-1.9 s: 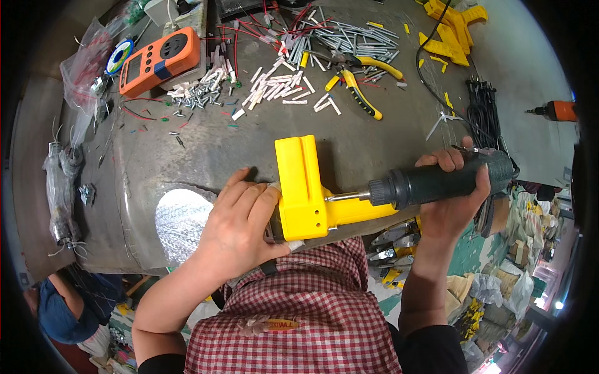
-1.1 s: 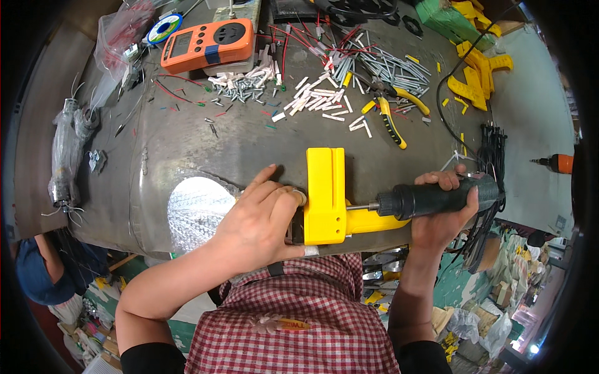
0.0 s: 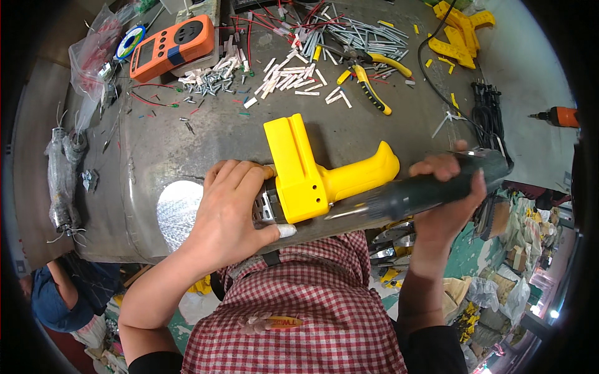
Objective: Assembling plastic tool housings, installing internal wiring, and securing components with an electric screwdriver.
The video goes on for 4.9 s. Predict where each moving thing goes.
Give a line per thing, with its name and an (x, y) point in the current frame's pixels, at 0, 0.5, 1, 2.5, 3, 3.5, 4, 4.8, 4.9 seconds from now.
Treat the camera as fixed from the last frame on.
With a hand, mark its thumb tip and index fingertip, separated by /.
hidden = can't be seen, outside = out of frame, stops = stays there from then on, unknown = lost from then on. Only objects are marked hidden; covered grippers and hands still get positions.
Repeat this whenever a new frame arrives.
dark green electric screwdriver: (432, 187) (436, 176) (425, 173) (449, 154) (477, 123) (439, 115) stops
yellow plastic handle housing: (311, 180) (308, 178) (305, 176) (352, 162) (313, 159) (319, 158) (319, 158) (307, 175) (306, 181)
bubble-wrapped round heating plate: (194, 213) (192, 214) (194, 216) (258, 212) (213, 193) (212, 188) (212, 188) (195, 190) (200, 190)
small green and white card: hidden hidden hidden (173, 264) (175, 265) (177, 266) (187, 261) (178, 268) (178, 268)
left hand: (277, 227)/(270, 175) (276, 227)/(267, 177) (275, 229)/(267, 174) (266, 259)/(252, 196) (224, 223)/(211, 172) (202, 268)/(196, 258) (187, 272)/(183, 266) (193, 239)/(191, 219) (200, 243)/(193, 221)
right hand: (479, 171)/(461, 141) (482, 160)/(465, 132) (472, 158)/(455, 135) (496, 131)/(464, 106) (480, 101)/(487, 97) (198, 268)/(195, 263) (204, 243)/(199, 236) (345, 145)/(350, 130) (311, 94)/(314, 87)

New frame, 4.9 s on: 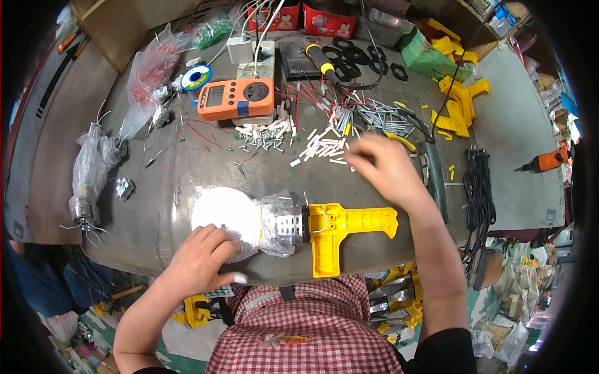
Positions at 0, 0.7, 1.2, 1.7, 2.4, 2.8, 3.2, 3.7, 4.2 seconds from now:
red indicator light wire: hidden hidden hidden hidden hidden hidden hidden (320, 286) (371, 199)
left hand: (233, 268)/(235, 248) (298, 116)/(295, 110) (294, 131)/(296, 129) (210, 133)/(212, 122) (272, 163)/(282, 141) (282, 181)/(289, 156) (307, 170)/(314, 143) (270, 304)/(274, 295) (309, 226)/(310, 200)
right hand: (350, 163)/(351, 158) (325, 132)/(329, 132) (319, 159)/(322, 155) (295, 107)/(301, 98) (347, 140)/(348, 135) (323, 106)/(329, 106) (331, 113)/(336, 107) (375, 262)/(369, 256) (356, 213)/(358, 207)

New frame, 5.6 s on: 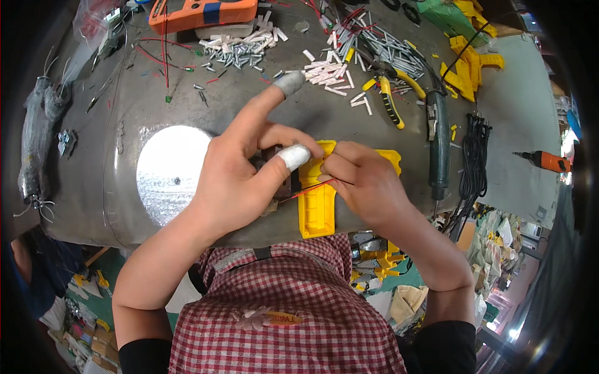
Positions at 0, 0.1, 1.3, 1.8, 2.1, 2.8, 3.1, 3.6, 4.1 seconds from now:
yellow plastic handle housing: (319, 182) (319, 182) (323, 184) (329, 186) (313, 213) (313, 214) (305, 233) (308, 190) (303, 174)
bubble-wrapped round heating plate: (187, 178) (187, 178) (184, 176) (153, 167) (160, 191) (160, 197) (172, 221) (189, 199) (180, 198)
red indicator light wire: (314, 188) (320, 184) (344, 175) (323, 257) (311, 265) (311, 266) (302, 279) (304, 255) (306, 233)
left hand: (298, 158)/(285, 80) (297, 152)/(283, 81) (296, 150)/(280, 78) (274, 201)/(269, 166) (247, 213)/(261, 214) (281, 234)/(285, 224) (278, 261)/(283, 262) (241, 235)/(254, 176) (272, 218)/(275, 162)
right hand: (332, 183)/(331, 172) (333, 182)/(333, 173) (339, 163)/(339, 158) (384, 213)/(393, 188) (370, 233)/(377, 220) (369, 243)/(375, 226) (354, 266)/(345, 248) (358, 230)/(349, 202) (441, 145)/(450, 127)

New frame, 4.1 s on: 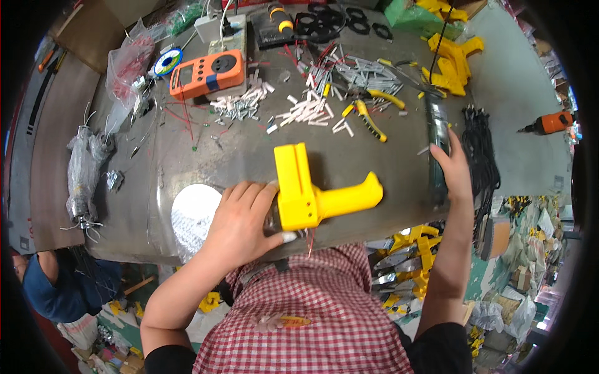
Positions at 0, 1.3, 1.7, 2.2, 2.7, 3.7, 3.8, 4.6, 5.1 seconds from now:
dark green electric screwdriver: (438, 150) (450, 187) (438, 170) (409, 175) (408, 175) (406, 200) (411, 202) (391, 184) (430, 163)
yellow plastic handle housing: (306, 195) (303, 189) (299, 198) (302, 202) (301, 201) (285, 191) (288, 187) (277, 173) (317, 187)
bubble-wrapped round heating plate: (208, 221) (217, 227) (201, 219) (201, 220) (200, 220) (191, 215) (196, 209) (190, 209) (208, 215)
left hand: (282, 234)/(276, 187) (321, 240)/(327, 196) (282, 238)/(269, 182) (280, 237)/(276, 193) (277, 237)/(279, 194) (272, 230)/(266, 189) (274, 225)/(268, 186) (265, 216)/(257, 182) (296, 226)/(281, 182)
right hand: (435, 147)/(442, 127) (500, 193)/(457, 128) (492, 174)/(456, 120) (449, 167)/(422, 140) (436, 161)/(422, 145) (433, 189)/(423, 169) (435, 192)/(427, 172) (364, 188)/(383, 173) (457, 141)/(442, 136)

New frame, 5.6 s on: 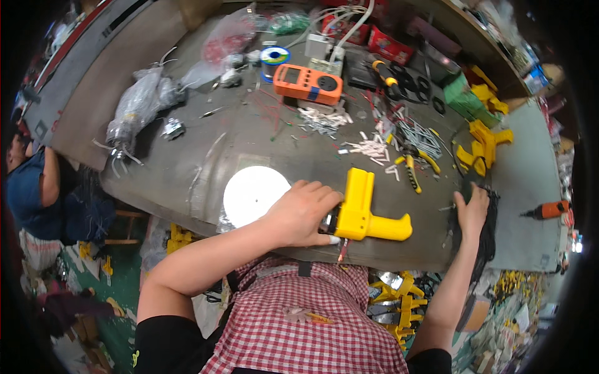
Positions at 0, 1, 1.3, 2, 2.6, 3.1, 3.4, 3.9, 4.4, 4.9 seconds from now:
dark green electric screwdriver: (461, 215) (474, 221) (480, 224) (427, 237) (430, 236) hidden hidden hidden (469, 204) (469, 204)
yellow plastic handle housing: (361, 214) (375, 207) (380, 215) (361, 211) (360, 209) (375, 208) (374, 203) (390, 206) (401, 140) (393, 139)
bubble-wrapped round heating plate: (260, 198) (278, 192) (278, 196) (262, 204) (258, 202) (277, 195) (277, 188) (282, 196) (280, 213) (280, 213)
red indicator light wire: (343, 251) (357, 243) (354, 245) (346, 252) (343, 252) (356, 243) (360, 238) hidden hidden hidden
left hand: (328, 237)/(338, 198) (351, 231)/(352, 198) (354, 243)/(358, 209) (330, 236)/(340, 198) (334, 237)/(338, 197) (355, 235)/(352, 201) (357, 229)/(355, 195) (355, 235)/(357, 205) (394, 179)/(391, 118) (370, 165)/(384, 124)

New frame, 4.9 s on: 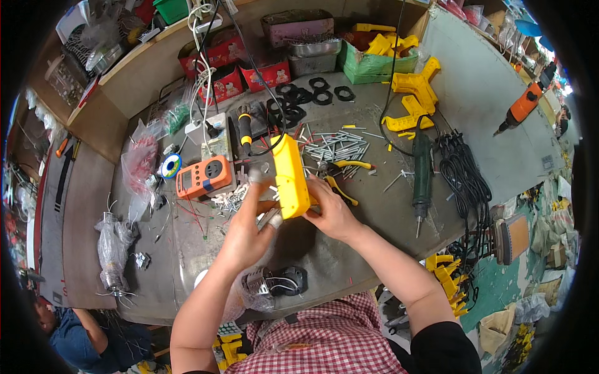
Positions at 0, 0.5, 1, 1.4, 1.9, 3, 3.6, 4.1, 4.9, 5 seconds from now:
yellow plastic handle housing: (291, 180) (280, 226) (336, 175) (514, 236) hidden hidden hidden hidden hidden hidden
red indicator light wire: hidden hidden (262, 221) (282, 228) (296, 229) (280, 220) (280, 220) hidden hidden hidden
yellow plastic handle housing: (410, 117) (410, 117) (410, 117) (410, 117) (410, 117) (208, 237) (241, 221) (268, 221) (281, 221) (280, 220)
long silver screw: hidden hidden hidden hidden hidden hidden (294, 171) (273, 259) (253, 245) (251, 245)
left hand: (279, 221)/(268, 178) (279, 244)/(290, 239) (249, 232)/(252, 220) (262, 234)/(269, 221) (276, 233)/(278, 224) (202, 265)/(198, 241) (219, 252)/(206, 233) (247, 264)/(227, 231) (228, 249)/(250, 236) (231, 247)/(250, 234)
right hand: (300, 213)/(299, 183) (286, 251)/(271, 218) (317, 216)/(319, 194) (498, 244)/(503, 236) (464, 197)/(464, 184) (313, 201)/(310, 197) (302, 183)/(290, 173) (263, 248)/(244, 237) (277, 239)/(263, 234) (274, 242)/(257, 237)

